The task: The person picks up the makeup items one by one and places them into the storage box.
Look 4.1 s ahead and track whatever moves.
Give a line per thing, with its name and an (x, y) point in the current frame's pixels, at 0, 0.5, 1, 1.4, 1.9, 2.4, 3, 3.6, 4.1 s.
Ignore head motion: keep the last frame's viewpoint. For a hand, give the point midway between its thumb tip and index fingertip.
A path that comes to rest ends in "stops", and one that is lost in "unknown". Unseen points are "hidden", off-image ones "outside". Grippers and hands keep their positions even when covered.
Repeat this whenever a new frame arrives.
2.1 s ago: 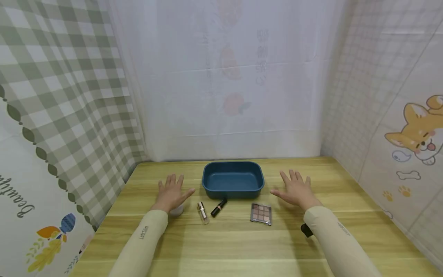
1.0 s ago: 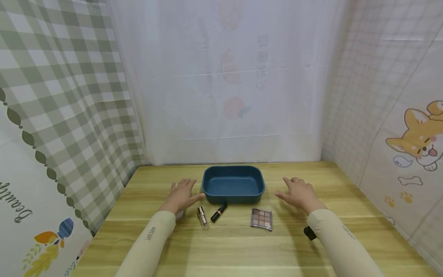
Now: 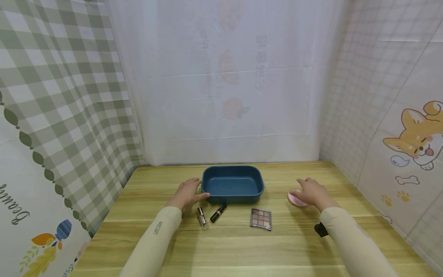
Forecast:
round pink powder puff: (297, 199) (297, 197) (297, 197) (296, 197) (297, 197) (296, 196) (294, 193) (287, 187) (280, 181)
right hand: (299, 188) (304, 197) (303, 201) (303, 201) (303, 201) (304, 202) (300, 198) (293, 191) (286, 184)

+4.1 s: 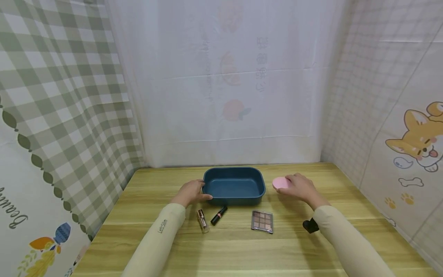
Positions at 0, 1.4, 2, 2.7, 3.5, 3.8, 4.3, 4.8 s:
round pink powder puff: (281, 183) (258, 177) (250, 179) (247, 182) (247, 186) (245, 188) stops
right hand: (287, 186) (263, 180) (255, 183) (252, 186) (251, 190) (250, 191) (251, 192) (251, 195)

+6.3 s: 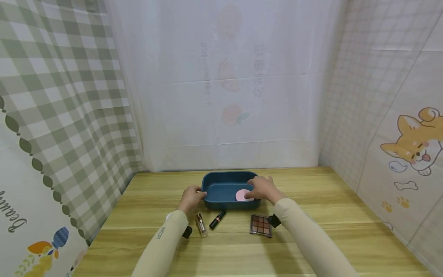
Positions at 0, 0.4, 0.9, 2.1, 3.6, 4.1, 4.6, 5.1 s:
right hand: (251, 192) (252, 192) (257, 190) (268, 198) (268, 224) (267, 229) stops

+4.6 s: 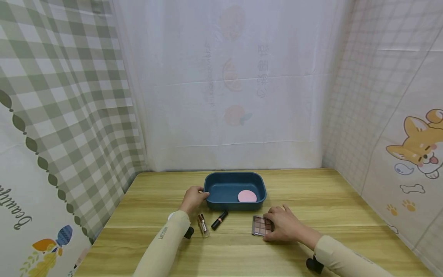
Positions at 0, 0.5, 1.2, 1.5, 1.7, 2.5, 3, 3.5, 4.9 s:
square eyeshadow palette: (263, 226) (262, 227) (260, 223) (259, 223) (258, 222) (252, 216) (248, 212) (244, 207) (237, 187)
right hand: (269, 231) (269, 231) (266, 227) (265, 226) (264, 226) (258, 220) (254, 215) (250, 211) (245, 196)

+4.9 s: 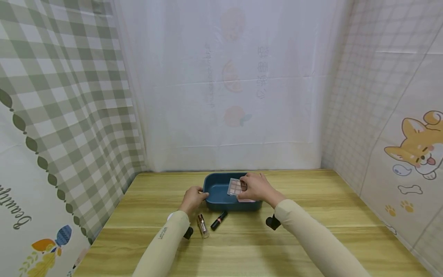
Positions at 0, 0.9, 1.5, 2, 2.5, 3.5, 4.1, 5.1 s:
square eyeshadow palette: (237, 188) (233, 192) (228, 196) stops
left hand: (211, 194) (212, 195) (211, 194) (211, 194) (211, 195) (211, 194) (207, 194) (195, 195)
right hand: (245, 196) (238, 195) (235, 199) (235, 197) (237, 193) (266, 184) (270, 192) (269, 200)

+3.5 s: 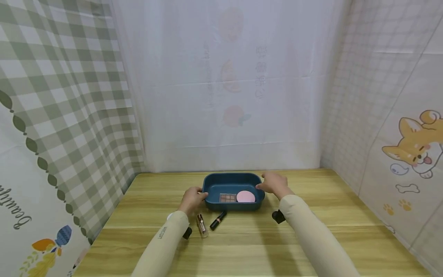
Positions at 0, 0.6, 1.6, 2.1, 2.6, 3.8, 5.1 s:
small round white jar: (170, 216) (170, 216) (170, 216) (170, 216) (170, 216) (176, 219) (183, 208)
left hand: (210, 193) (206, 193) (195, 195) (184, 204) (178, 218) (179, 223) (185, 212)
right hand: (265, 184) (269, 191) (268, 199) stops

